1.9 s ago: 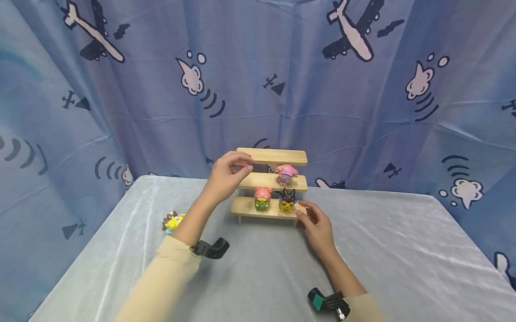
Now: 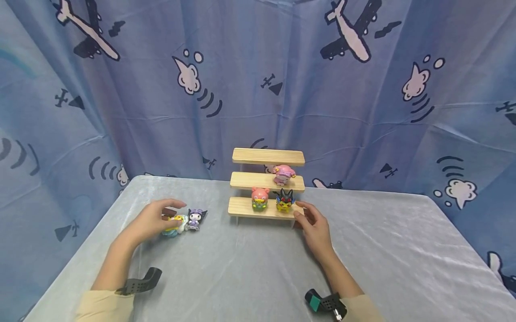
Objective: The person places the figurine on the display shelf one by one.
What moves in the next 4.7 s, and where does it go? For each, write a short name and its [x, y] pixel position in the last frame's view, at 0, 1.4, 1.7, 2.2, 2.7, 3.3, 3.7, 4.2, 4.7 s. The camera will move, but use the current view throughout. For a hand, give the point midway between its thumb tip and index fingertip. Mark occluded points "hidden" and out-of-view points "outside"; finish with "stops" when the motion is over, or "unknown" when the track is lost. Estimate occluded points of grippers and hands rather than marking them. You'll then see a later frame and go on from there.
yellow Pikachu figurine with white hood: [175, 224] [175, 220] [181, 214] [180, 216] [180, 217] [183, 219] [181, 211] [196, 192] [214, 175]
left hand: [193, 213] [197, 212] [199, 209] [196, 208] [195, 214] [199, 216] [197, 207] [212, 189] [230, 173]

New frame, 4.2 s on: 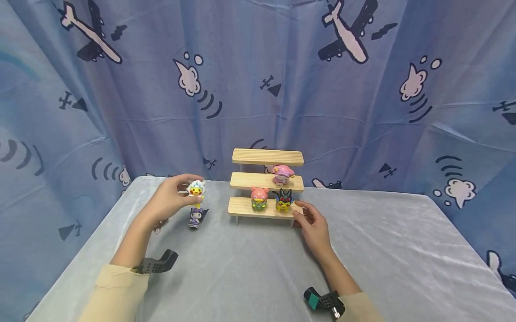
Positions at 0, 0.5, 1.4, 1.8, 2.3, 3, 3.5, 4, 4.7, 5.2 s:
yellow Pikachu figurine with white hood: [196, 191] [214, 174] [246, 163] [247, 160] [243, 160] [247, 166] [252, 169] stops
left hand: [212, 189] [229, 173] [261, 161] [259, 157] [254, 158] [257, 162] [263, 168] stops

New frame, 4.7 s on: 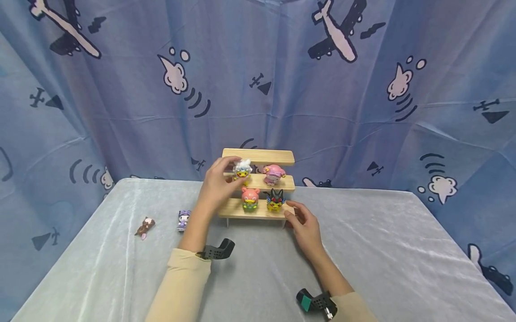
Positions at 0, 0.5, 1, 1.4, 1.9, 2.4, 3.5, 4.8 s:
yellow Pikachu figurine with white hood: [243, 170] [246, 171] [251, 172] stops
left hand: [253, 170] [253, 170] [258, 170] [259, 170] [262, 170] [261, 169] [221, 177] [203, 199]

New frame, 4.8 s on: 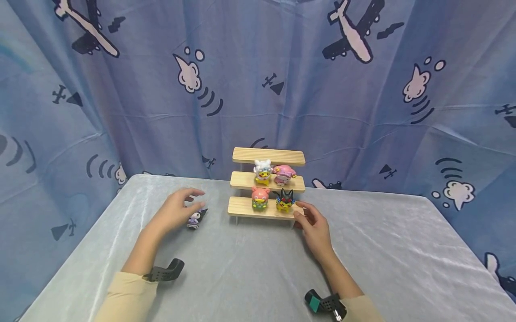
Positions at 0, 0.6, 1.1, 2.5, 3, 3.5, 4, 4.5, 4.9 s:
purple and black Kuromi figurine: [195, 218] [195, 217] [196, 216] [196, 205] [200, 207] [198, 207] [200, 200] [208, 189] [218, 179]
left hand: [213, 197] [211, 206] [211, 212] [212, 204] [215, 204] [215, 205] [216, 198] [225, 189] [235, 179]

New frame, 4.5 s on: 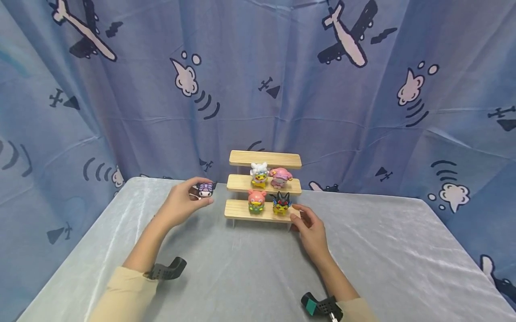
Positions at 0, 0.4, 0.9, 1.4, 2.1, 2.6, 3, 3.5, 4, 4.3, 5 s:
purple and black Kuromi figurine: [205, 191] [214, 181] [231, 165] [249, 148] [274, 144] [280, 149] stops
left hand: [222, 191] [231, 182] [247, 166] [267, 148] [291, 144] [294, 151] [294, 152] [295, 150] [281, 145] [259, 160] [188, 192]

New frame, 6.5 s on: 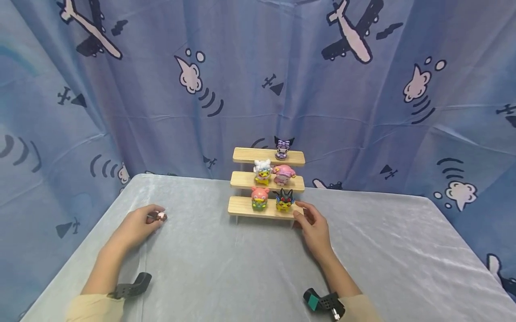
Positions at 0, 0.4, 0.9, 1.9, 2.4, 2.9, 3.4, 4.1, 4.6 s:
small brown figurine: [157, 216] [160, 216] [167, 219] [175, 213] [175, 213] [176, 213] [178, 210] [178, 211] [172, 196]
left hand: [173, 216] [177, 216] [184, 219] [195, 211] [193, 212] [194, 211] [192, 208] [193, 207] [185, 192]

